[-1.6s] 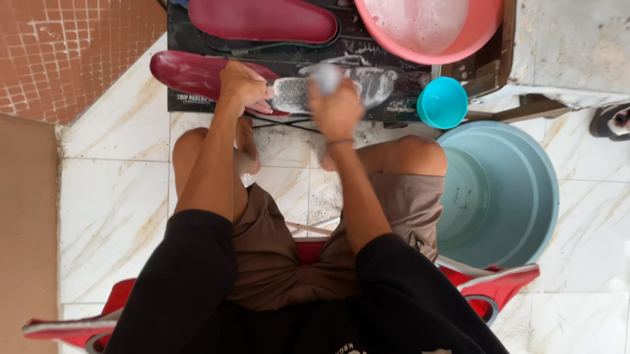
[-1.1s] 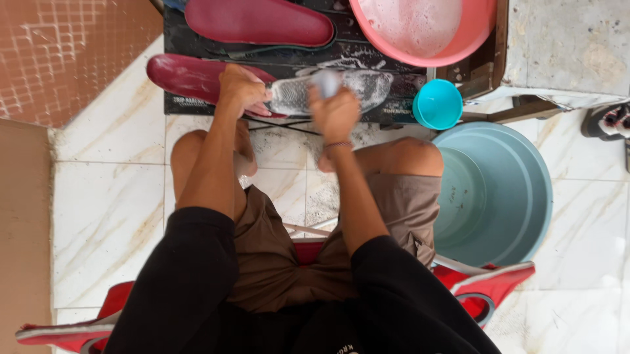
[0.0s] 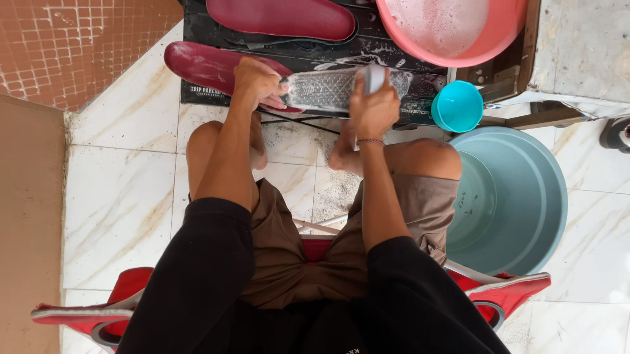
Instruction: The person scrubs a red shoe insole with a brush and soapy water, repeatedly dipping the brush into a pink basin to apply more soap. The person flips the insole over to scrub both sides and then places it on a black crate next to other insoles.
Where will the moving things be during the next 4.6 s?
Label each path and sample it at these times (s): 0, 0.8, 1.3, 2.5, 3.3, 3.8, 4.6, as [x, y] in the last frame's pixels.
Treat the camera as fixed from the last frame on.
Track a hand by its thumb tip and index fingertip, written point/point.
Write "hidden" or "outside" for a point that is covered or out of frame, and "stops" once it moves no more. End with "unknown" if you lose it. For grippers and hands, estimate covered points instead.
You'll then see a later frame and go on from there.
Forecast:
white scrub brush: [372, 80] [302, 84] [326, 88] [397, 69] [292, 82] [296, 89] [376, 77]
left hand: [288, 89]/[281, 87] [291, 90]/[284, 81] [284, 93]/[277, 78] [286, 92]/[283, 86] [273, 89]/[280, 77] [283, 93]/[281, 75] [283, 90]/[279, 71]
right hand: [360, 73]/[391, 69] [291, 90]/[314, 65] [312, 91]/[335, 88] [384, 65]/[411, 61] [280, 85]/[299, 70] [286, 94]/[304, 78] [364, 75]/[384, 73]

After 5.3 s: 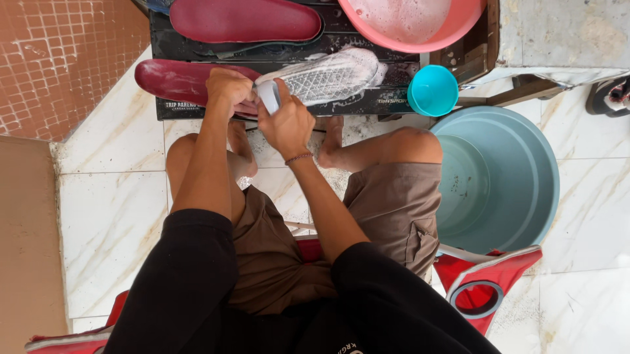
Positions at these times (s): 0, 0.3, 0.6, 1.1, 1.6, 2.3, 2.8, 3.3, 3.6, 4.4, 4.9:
white scrub brush: [269, 96] [360, 68] [286, 91] [280, 91] [271, 90] [354, 71] [352, 74] [334, 79] [277, 83] [296, 92] [270, 97]
right hand: [257, 102]/[278, 80] [348, 62]/[373, 60] [270, 94]/[296, 76] [264, 94]/[286, 76] [259, 92]/[280, 78] [340, 68]/[358, 64] [336, 71]/[355, 64] [319, 76]/[338, 71] [265, 86]/[286, 72] [279, 93]/[305, 76] [259, 105]/[280, 79]

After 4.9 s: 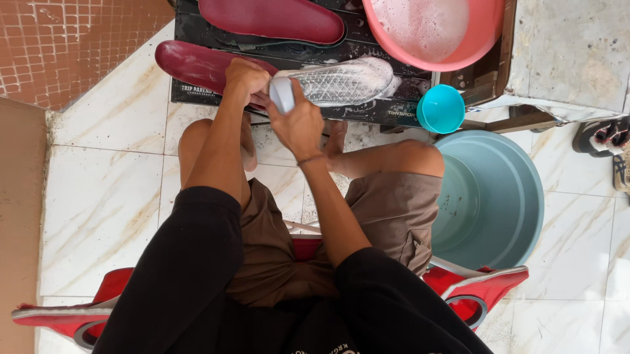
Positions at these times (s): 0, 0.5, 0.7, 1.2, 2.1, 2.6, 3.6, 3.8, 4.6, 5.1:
white scrub brush: [282, 94] [284, 98] [343, 85] [347, 88] [377, 81] [332, 76] [283, 85] [370, 80] [283, 99] [371, 93]
left hand: [268, 95]/[272, 80] [267, 95]/[271, 81] [273, 92]/[271, 80] [270, 91]/[271, 73] [260, 85]/[272, 80] [262, 90]/[268, 84] [266, 87]/[270, 83] [265, 86]/[269, 82] [265, 90]/[269, 83] [261, 75]/[278, 66]
right hand: [270, 101]/[293, 78] [272, 105]/[293, 79] [327, 86]/[357, 75] [331, 89]/[356, 80] [364, 77]/[389, 78] [319, 75]/[341, 69] [273, 91]/[291, 76] [358, 78]/[383, 73] [269, 101]/[292, 88] [357, 87]/[365, 86]

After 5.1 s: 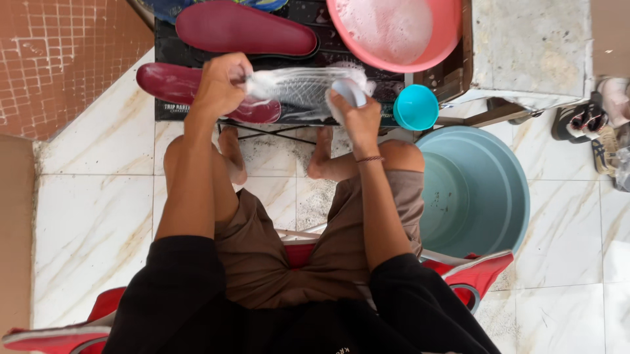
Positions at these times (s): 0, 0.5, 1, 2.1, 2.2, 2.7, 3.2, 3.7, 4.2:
white scrub brush: [345, 97] [352, 96] [331, 87] [359, 96] [347, 93] [315, 95] [300, 89] [326, 75] [332, 88]
left hand: [239, 88]/[253, 78] [232, 100]/[255, 81] [252, 101]/[252, 97] [250, 102]/[252, 96] [251, 101]/[253, 98] [249, 104]/[252, 96] [252, 108]/[251, 98] [250, 100]/[246, 94] [245, 102]/[245, 99]
right hand: [331, 92]/[340, 91] [342, 86]/[346, 97] [317, 91]/[343, 96] [347, 95]/[373, 91] [332, 93]/[358, 92] [302, 96]/[326, 87] [286, 87]/[309, 80] [314, 78]/[333, 67] [320, 89]/[342, 82]

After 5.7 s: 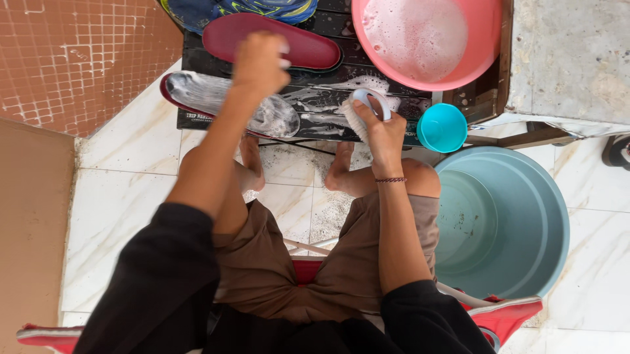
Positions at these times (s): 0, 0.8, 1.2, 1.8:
white scrub brush: [365, 110] [378, 102] [396, 100] [403, 101]
red insole: [274, 43] [258, 35] [302, 28] [300, 94]
left hand: [278, 74]/[283, 56] [309, 49]/[314, 26] outside [251, 81]/[257, 59]
right hand: [356, 102]/[365, 97] [374, 93]/[377, 89] [386, 89]/[388, 90] [395, 89]/[396, 88]

